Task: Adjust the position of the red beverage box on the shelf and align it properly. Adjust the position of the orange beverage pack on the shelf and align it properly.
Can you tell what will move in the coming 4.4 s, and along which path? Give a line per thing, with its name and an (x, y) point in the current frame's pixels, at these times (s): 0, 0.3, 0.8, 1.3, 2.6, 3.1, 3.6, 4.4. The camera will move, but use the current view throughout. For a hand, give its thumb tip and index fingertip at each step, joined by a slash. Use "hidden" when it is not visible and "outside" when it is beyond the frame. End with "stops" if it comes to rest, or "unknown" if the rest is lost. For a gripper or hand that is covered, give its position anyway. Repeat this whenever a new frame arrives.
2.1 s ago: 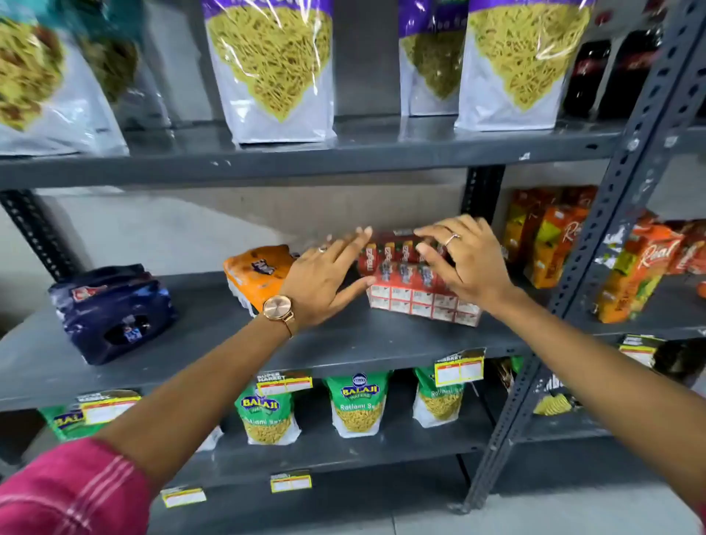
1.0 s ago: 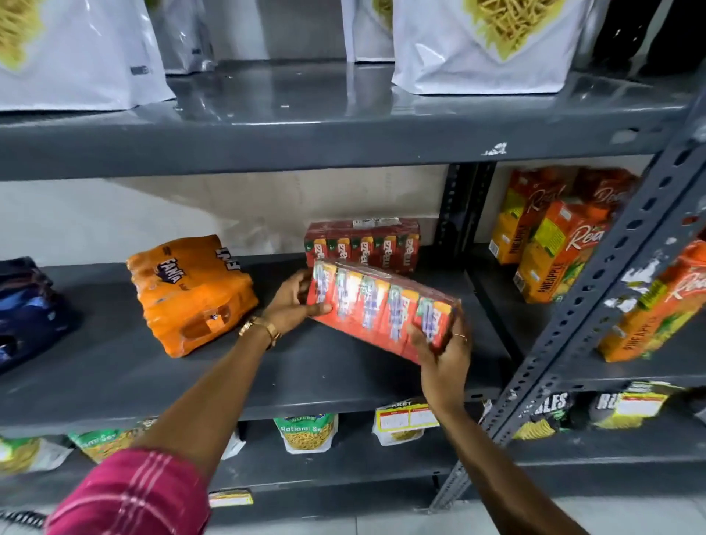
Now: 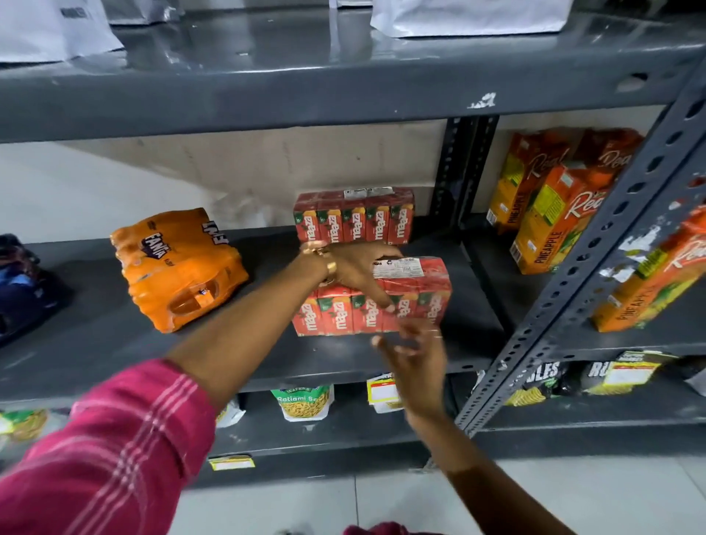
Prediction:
red Maaza juice carton pack: (373, 298) (365, 295) (369, 319) (378, 327) (454, 326) stops
orange Fanta bottle pack: (178, 267) (178, 267) (178, 267) (178, 267) (139, 271) (120, 282) (118, 298) (154, 324)
left hand: (385, 294)/(381, 260) (345, 350)/(298, 285) (321, 378)/(291, 344) (321, 382)/(294, 350) (80, 241)/(92, 256) unknown
right hand: (369, 341)/(396, 320) (397, 367)/(420, 313) (425, 368)/(437, 336) (426, 368)/(446, 341) (79, 316)/(174, 267) (49, 372)/(130, 318) (171, 349)/(225, 318) (196, 392)/(227, 342)

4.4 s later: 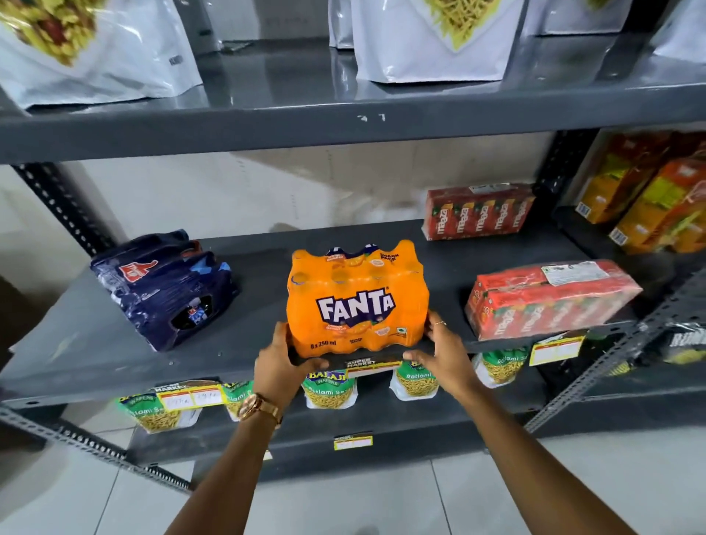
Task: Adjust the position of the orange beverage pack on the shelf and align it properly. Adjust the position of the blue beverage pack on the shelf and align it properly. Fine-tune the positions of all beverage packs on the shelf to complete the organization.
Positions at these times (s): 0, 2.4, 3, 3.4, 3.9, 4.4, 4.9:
blue Thums Up bottle pack: (163, 289) (176, 294) (181, 294) (188, 317) (172, 323) (139, 331) (139, 331)
left hand: (329, 362)/(296, 330) (134, 264)/(151, 262) (117, 375)/(93, 320) (104, 390)/(77, 356) (95, 391)/(63, 357) (115, 407)/(41, 373) (325, 361)/(294, 324)
right hand: (401, 356)/(415, 315) (73, 375)/(108, 328) (189, 382)/(193, 310) (182, 381)/(217, 331) (181, 381)/(212, 335) (193, 375)/(226, 324) (389, 353)/(408, 327)

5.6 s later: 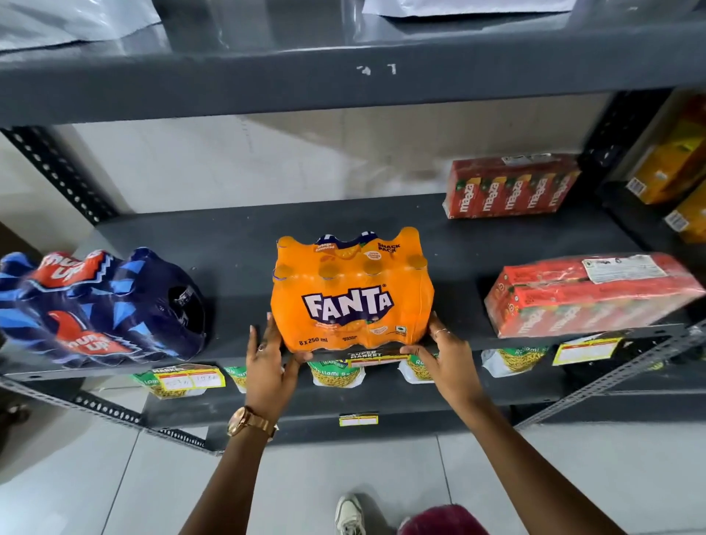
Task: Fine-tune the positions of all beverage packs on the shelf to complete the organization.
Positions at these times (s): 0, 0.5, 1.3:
red Maaza juice carton pack: (592, 293) (592, 293) (515, 293)
left hand: (309, 345)/(299, 335) (510, 397)/(477, 336) (504, 338)/(485, 321)
right hand: (402, 348)/(419, 316) (621, 344)/(692, 323) (625, 329)/(631, 316)

